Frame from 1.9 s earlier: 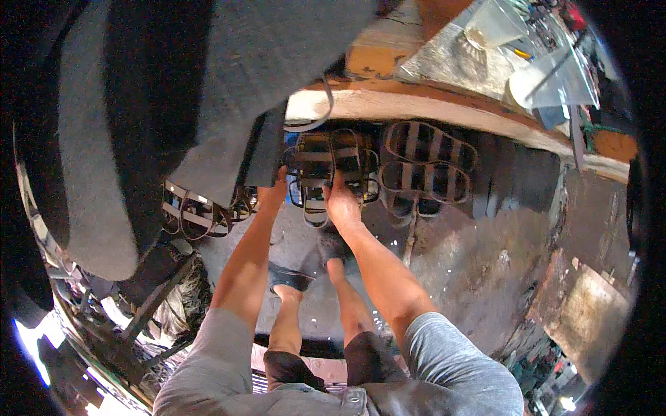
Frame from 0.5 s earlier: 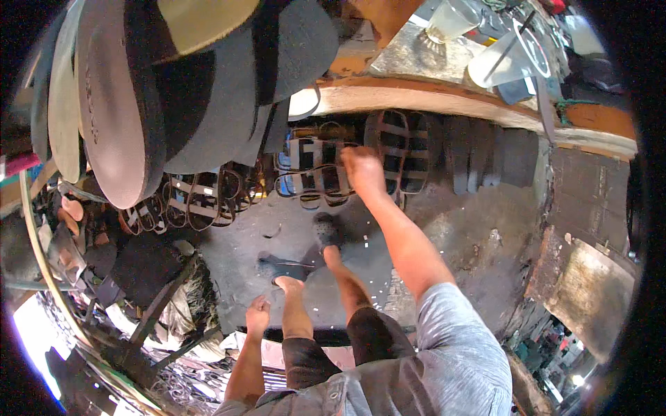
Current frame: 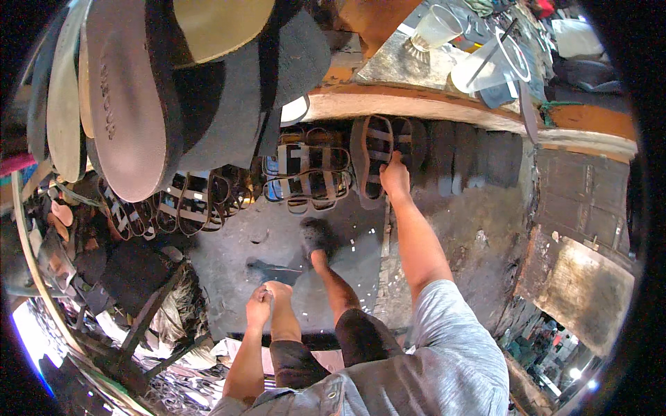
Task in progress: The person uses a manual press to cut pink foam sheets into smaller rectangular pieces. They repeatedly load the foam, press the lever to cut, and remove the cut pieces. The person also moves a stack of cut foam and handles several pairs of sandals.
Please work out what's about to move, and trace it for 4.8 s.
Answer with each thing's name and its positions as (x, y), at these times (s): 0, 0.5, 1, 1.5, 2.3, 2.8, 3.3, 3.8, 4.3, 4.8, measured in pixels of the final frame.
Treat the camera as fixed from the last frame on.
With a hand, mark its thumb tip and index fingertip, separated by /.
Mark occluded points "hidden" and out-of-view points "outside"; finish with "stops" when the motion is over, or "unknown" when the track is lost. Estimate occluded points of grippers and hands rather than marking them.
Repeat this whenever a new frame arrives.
black sandal with grey straps: (376, 158) (314, 188) (293, 161) (290, 166) (287, 173) stops
black sandal with grey straps: (404, 144) (404, 144) (401, 157) (327, 168) (321, 170) stops
stack of black soles: hidden hidden hidden (410, 160) (400, 156) (399, 157) (395, 156) stops
left hand: (270, 293)/(264, 286) (300, 207)/(294, 199) (286, 182)/(271, 170) (284, 197)/(271, 186) (371, 148)/(363, 150) (366, 148)/(367, 151) (345, 175)/(361, 172) (351, 175)/(368, 170) (358, 170)/(372, 172) (353, 164)/(361, 160)
right hand: (385, 164)/(395, 157) (331, 184)/(337, 181) (407, 167)/(413, 162) (333, 180)/(336, 174) (405, 159)/(409, 159) (409, 154)/(414, 150) (416, 182)/(406, 185) (416, 185)/(391, 181) (408, 179)/(385, 183) (411, 176)/(393, 183)

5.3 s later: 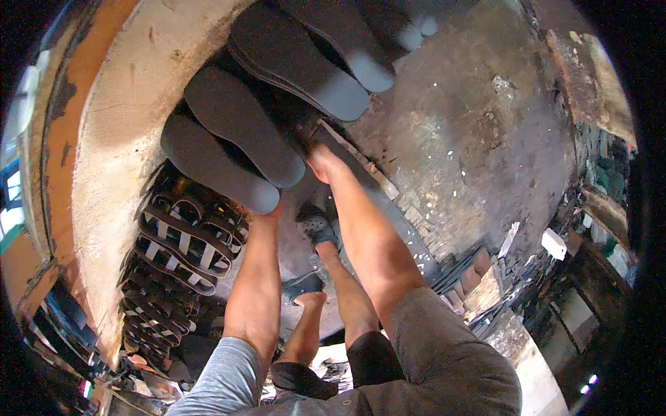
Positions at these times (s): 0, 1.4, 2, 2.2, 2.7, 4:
left hand: (242, 184)/(254, 172) (219, 169)/(220, 172) (266, 236)/(255, 222) (286, 325)/(271, 309) (296, 402)/(291, 396) outside
right hand: (299, 134)/(292, 140) (242, 106)/(279, 84) (306, 157)/(327, 144) (367, 235)/(379, 220) (337, 332)/(348, 315) outside

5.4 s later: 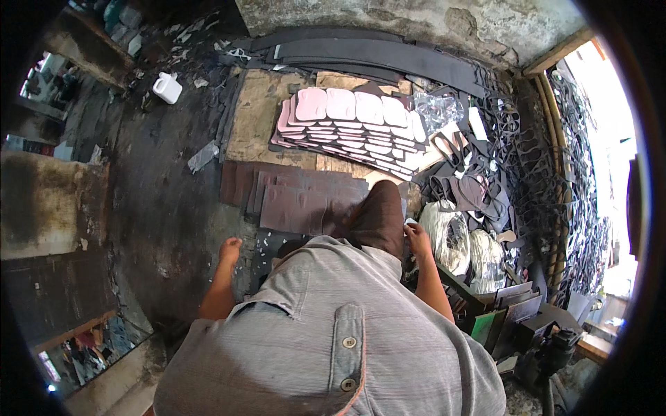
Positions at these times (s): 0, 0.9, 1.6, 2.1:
left hand: (241, 241)/(236, 241) (261, 103)/(256, 104) (343, 63)/(336, 64) (332, 56)/(329, 72)
right hand: (406, 225)/(406, 226) (403, 128)/(403, 133) (386, 98)/(385, 106) (405, 68)/(403, 77)

